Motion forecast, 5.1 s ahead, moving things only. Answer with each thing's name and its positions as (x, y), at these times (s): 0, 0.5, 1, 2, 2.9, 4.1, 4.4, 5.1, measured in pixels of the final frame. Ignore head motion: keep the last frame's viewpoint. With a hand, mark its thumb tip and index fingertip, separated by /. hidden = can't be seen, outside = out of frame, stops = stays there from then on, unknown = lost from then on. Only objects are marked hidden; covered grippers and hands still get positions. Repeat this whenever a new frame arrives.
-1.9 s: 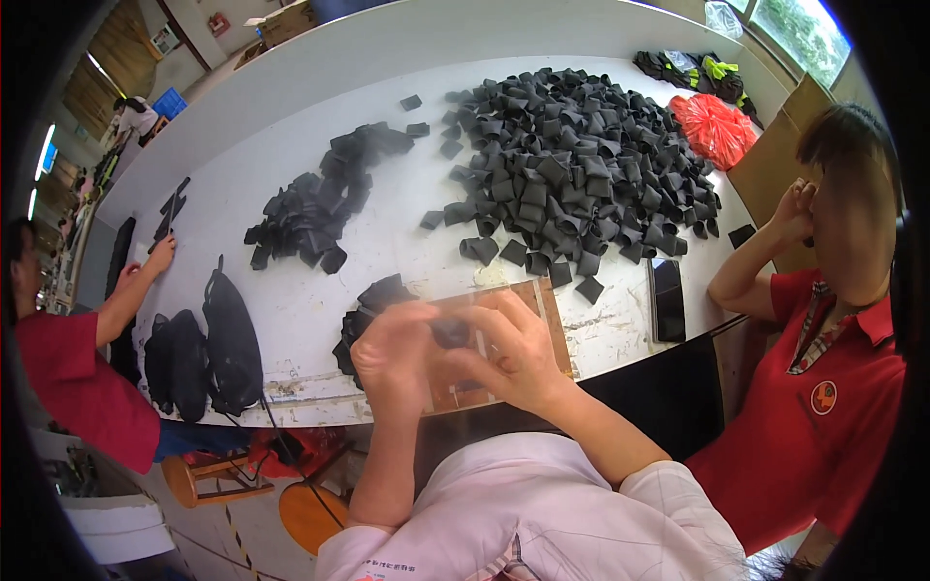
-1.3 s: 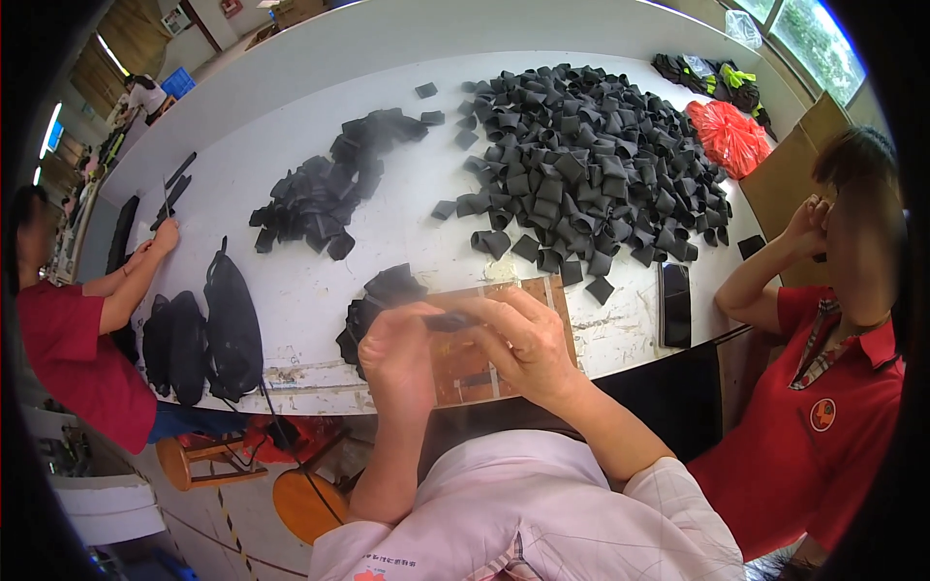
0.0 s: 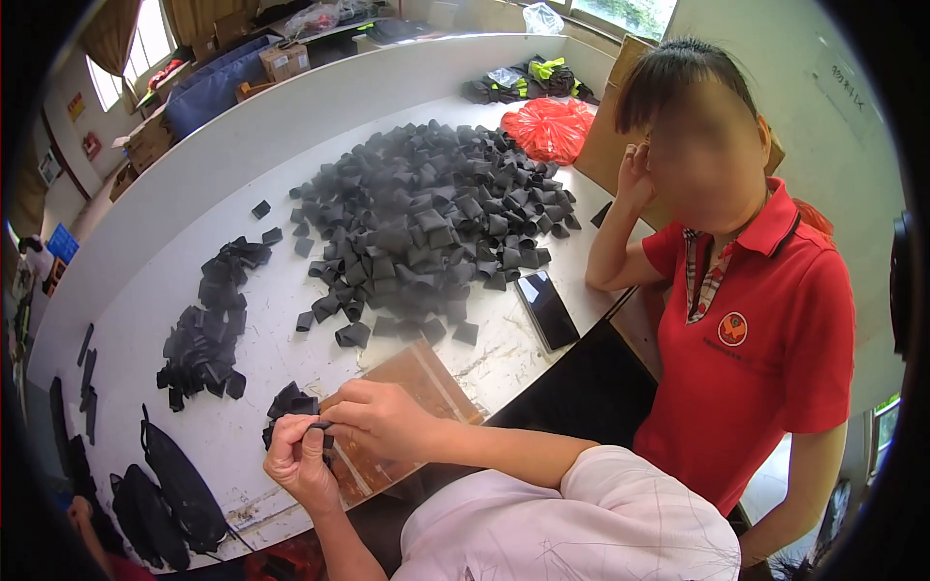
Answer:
black fabric loop: hidden hidden hidden hidden hidden (372, 448) (379, 447) (345, 429)
left hand: (321, 426)/(317, 427) (328, 424)/(322, 422) (319, 431)/(321, 431) (307, 407)/(304, 410) (295, 415)/(295, 416) (367, 454)/(365, 455) (368, 460)/(356, 447) (322, 430)/(323, 406)
right hand: (336, 433)/(335, 420) (339, 431)/(342, 421) (349, 414)/(348, 406) (423, 395)/(429, 392) (419, 394)/(427, 393) (384, 450)/(374, 442) (389, 440)/(383, 433) (340, 404)/(359, 423)

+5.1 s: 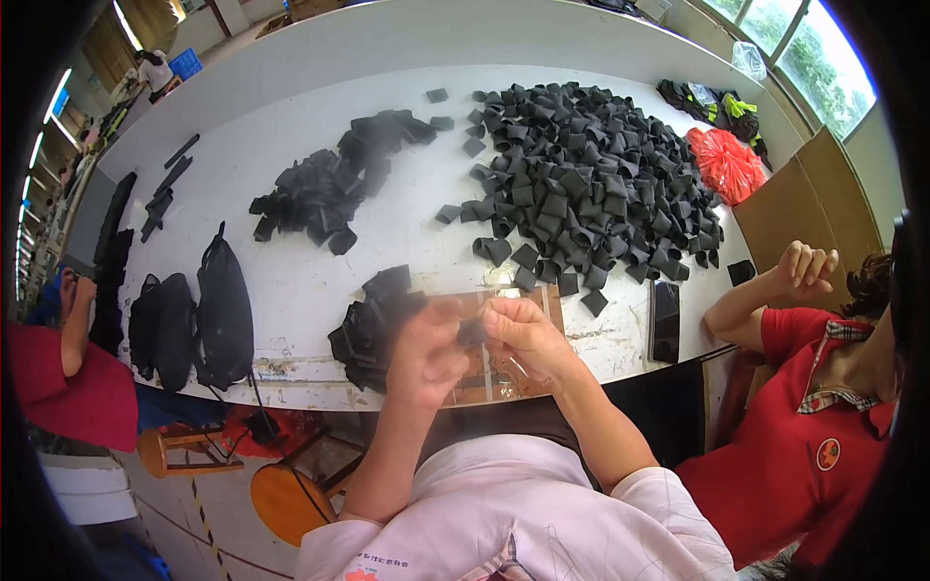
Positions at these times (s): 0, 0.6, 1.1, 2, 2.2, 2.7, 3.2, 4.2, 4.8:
black fabric loop: (471, 331) (451, 323) (463, 319) (468, 324) (458, 321) (472, 322) (464, 323) (444, 320) (467, 320)
left hand: (444, 322)/(456, 298) (441, 323)/(435, 304) (455, 315)/(451, 311) (452, 324)/(459, 311) (447, 316)/(449, 309) (457, 320)/(459, 312) (454, 324)/(454, 318) (453, 323)/(443, 325) (441, 325)/(439, 319)
right hand: (485, 305)/(490, 333) (459, 307)/(463, 329) (464, 335)/(472, 308) (475, 342)/(476, 321) (473, 332)/(476, 314) (476, 328)/(475, 313) (472, 332)/(476, 317) (468, 334)/(475, 322) (494, 316)/(496, 311)

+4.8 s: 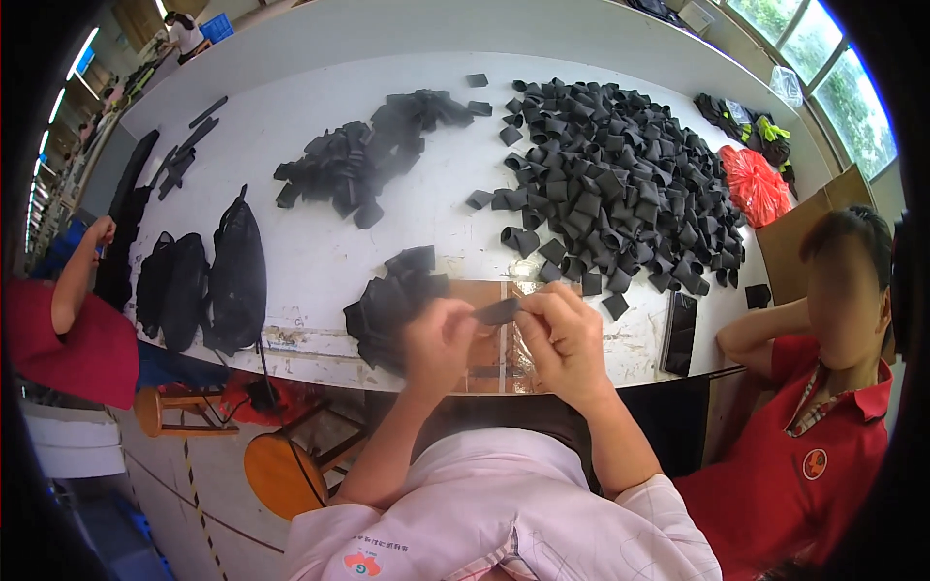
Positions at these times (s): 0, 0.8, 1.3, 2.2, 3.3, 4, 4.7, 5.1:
black fabric loop: (496, 312) (398, 269) hidden hidden hidden hidden hidden hidden
black fabric loop: hidden hidden hidden (511, 364) (496, 348) (502, 366) (490, 320) (504, 321)
left hand: (467, 315)/(465, 308) (421, 259)/(420, 258) (388, 288)/(393, 280) (497, 352)/(497, 352) (485, 350)/(482, 344) (479, 350)/(482, 336) (468, 301)/(482, 287) (485, 310)/(486, 292)
right hand: (526, 312)/(529, 307) (535, 341)/(526, 362) (494, 378)/(500, 369) (522, 379)/(527, 372) (501, 363)/(510, 357) (515, 348)/(514, 365) (510, 294)/(513, 324) (515, 301)/(517, 314)

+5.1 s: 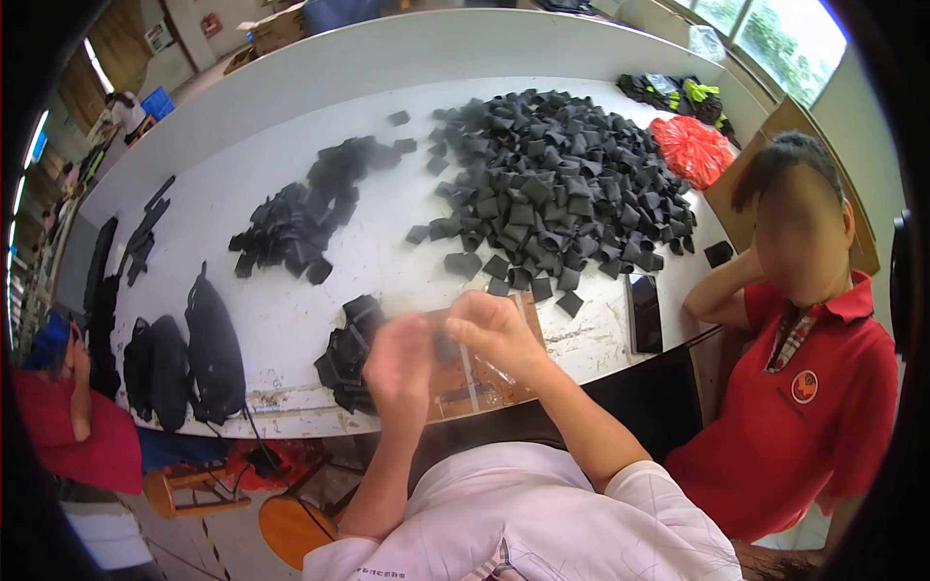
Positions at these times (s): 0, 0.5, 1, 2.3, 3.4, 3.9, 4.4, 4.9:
black fabric loop: (445, 343) (416, 344) (430, 344) hidden hidden hidden hidden hidden
black fabric loop: hidden hidden hidden (498, 328) (442, 374) (444, 371) (452, 381) (442, 348)
left hand: (425, 337)/(422, 320) (399, 334)/(396, 330) (405, 343)/(407, 342) (406, 349)/(401, 339) (431, 371)/(432, 372) (430, 373)/(423, 355) (436, 380)/(437, 370) (414, 339)/(418, 324)
right hand: (448, 322)/(455, 334) (434, 361)/(446, 336) (450, 349)/(454, 340) (509, 325)/(504, 334) (446, 383)/(448, 364) (458, 375)/(460, 364) (459, 365)/(460, 379) (448, 320)/(457, 346)

